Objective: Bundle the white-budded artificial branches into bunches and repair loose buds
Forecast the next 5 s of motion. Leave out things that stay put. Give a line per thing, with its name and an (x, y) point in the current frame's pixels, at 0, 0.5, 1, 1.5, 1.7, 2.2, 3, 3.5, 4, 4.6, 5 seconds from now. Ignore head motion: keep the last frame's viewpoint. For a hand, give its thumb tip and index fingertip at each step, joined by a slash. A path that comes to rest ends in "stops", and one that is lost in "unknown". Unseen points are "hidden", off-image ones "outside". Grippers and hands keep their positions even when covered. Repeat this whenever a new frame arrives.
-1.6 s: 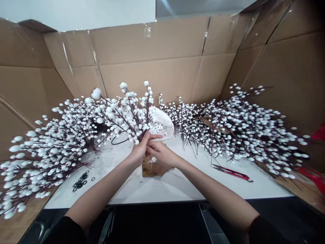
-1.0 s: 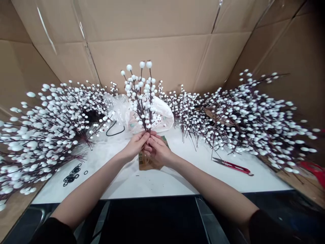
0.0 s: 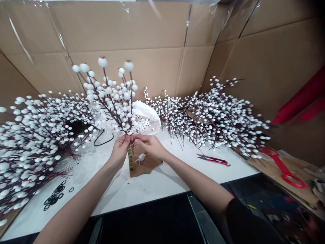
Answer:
bunch of white-budded branches: (113, 100) (128, 105) (132, 107) (131, 106) (128, 101) (132, 103) (134, 105) (140, 102) (136, 106) (139, 104) (140, 105)
left hand: (131, 133)/(135, 140) (134, 137)/(136, 145) (139, 139)/(139, 148) (135, 138)/(136, 148) (133, 138)/(135, 145) (137, 139)/(137, 147) (133, 142)/(131, 150) (136, 144)/(133, 153) (138, 140)/(138, 150) (142, 142)/(142, 148) (143, 142)/(142, 150)
right hand: (136, 139)/(136, 143) (134, 141)/(136, 141) (137, 139)/(141, 140) (141, 142)/(141, 141) (139, 147)/(136, 144) (133, 155)/(130, 141) (146, 140)/(136, 139) (146, 139)/(141, 142) (142, 140)/(142, 142) (139, 143)/(143, 143) (138, 143)/(145, 144)

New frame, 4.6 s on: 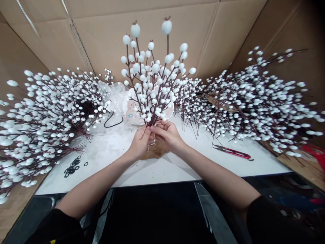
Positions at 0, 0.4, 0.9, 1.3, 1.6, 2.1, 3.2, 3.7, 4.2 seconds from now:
bunch of white-budded branches: (154, 80) (155, 82) (154, 85) (150, 82) (150, 84) (151, 80) (150, 79) (147, 77) (181, 99)
left hand: (154, 125)/(153, 132) (156, 126)/(154, 134) (156, 125)/(155, 133) (153, 124)/(149, 137) (150, 123)/(146, 138) (152, 123)/(151, 135) (152, 124)/(152, 134) (148, 127)/(147, 139) (147, 132)/(146, 130)
right hand: (151, 126)/(155, 127) (150, 126)/(157, 128) (152, 125)/(158, 128) (151, 125)/(156, 126) (152, 128)/(154, 126) (154, 126)/(155, 126) (152, 127)/(155, 125) (186, 110)/(180, 109) unknown

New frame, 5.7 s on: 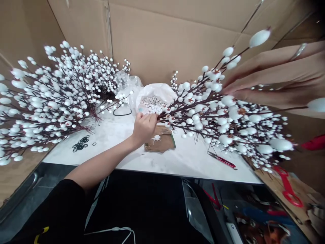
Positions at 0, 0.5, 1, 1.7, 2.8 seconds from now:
bunch of white-budded branches: (213, 105) (211, 106) (159, 76) (181, 82) (184, 87)
left hand: (158, 119)/(158, 121) (159, 119)/(158, 122) (159, 111)/(158, 121) (175, 128)/(171, 141) (179, 128)/(178, 139)

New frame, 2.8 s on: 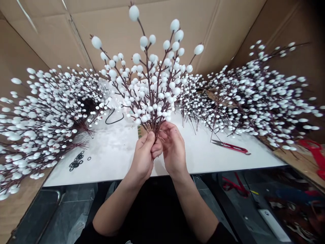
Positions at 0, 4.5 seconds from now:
bunch of white-budded branches: (151, 81) (146, 66)
left hand: (157, 128)/(160, 141) (154, 130)/(155, 135)
right hand: (172, 127)/(163, 124) (141, 159)/(152, 133)

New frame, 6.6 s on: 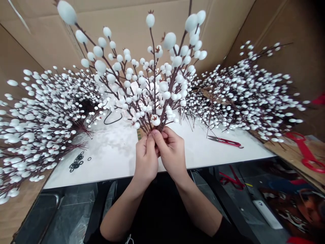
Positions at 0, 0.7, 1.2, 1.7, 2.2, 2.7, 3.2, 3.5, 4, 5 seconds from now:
bunch of white-budded branches: (150, 78) (159, 81) (155, 81) (158, 84) (161, 79) (166, 83) (173, 83) (175, 83) (176, 84) (174, 86)
right hand: (154, 130)/(162, 144) (158, 131)/(157, 144) (156, 132)/(156, 141) (160, 132)/(158, 141) (151, 129)/(152, 132) (153, 126)/(151, 126) (157, 125)/(154, 126) (160, 126)/(156, 128) (162, 126)/(159, 130) (162, 126)/(159, 128)

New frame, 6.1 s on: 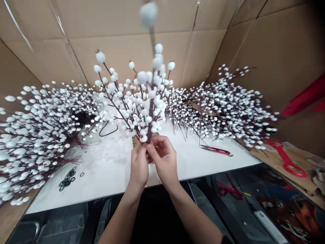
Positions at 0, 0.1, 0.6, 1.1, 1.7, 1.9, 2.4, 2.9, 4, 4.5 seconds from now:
bunch of white-budded branches: (138, 98) (143, 98) (137, 103) (101, 72) (111, 99) (111, 98) (111, 97) (113, 99) (110, 103) (114, 103)
single white-budded branch: hidden hidden hidden hidden hidden hidden (170, 98) (170, 91) (134, 102) (139, 104)
left hand: (148, 141)/(154, 141) (148, 143)/(155, 144) (153, 146)/(157, 144) (132, 119)/(133, 126) (126, 123)/(127, 130) (127, 124)/(128, 131) (127, 124)/(128, 132) (128, 125)/(129, 133) (127, 130)/(131, 133) (129, 130)/(133, 131)
right hand: (149, 144)/(152, 141) (149, 143)/(154, 143) (154, 141)/(159, 143) (153, 114)/(150, 116) (173, 100)/(177, 99) (173, 100)/(177, 98) (173, 106)/(177, 105) (173, 98)/(175, 99) (132, 136)/(129, 137) (132, 135)/(130, 133)

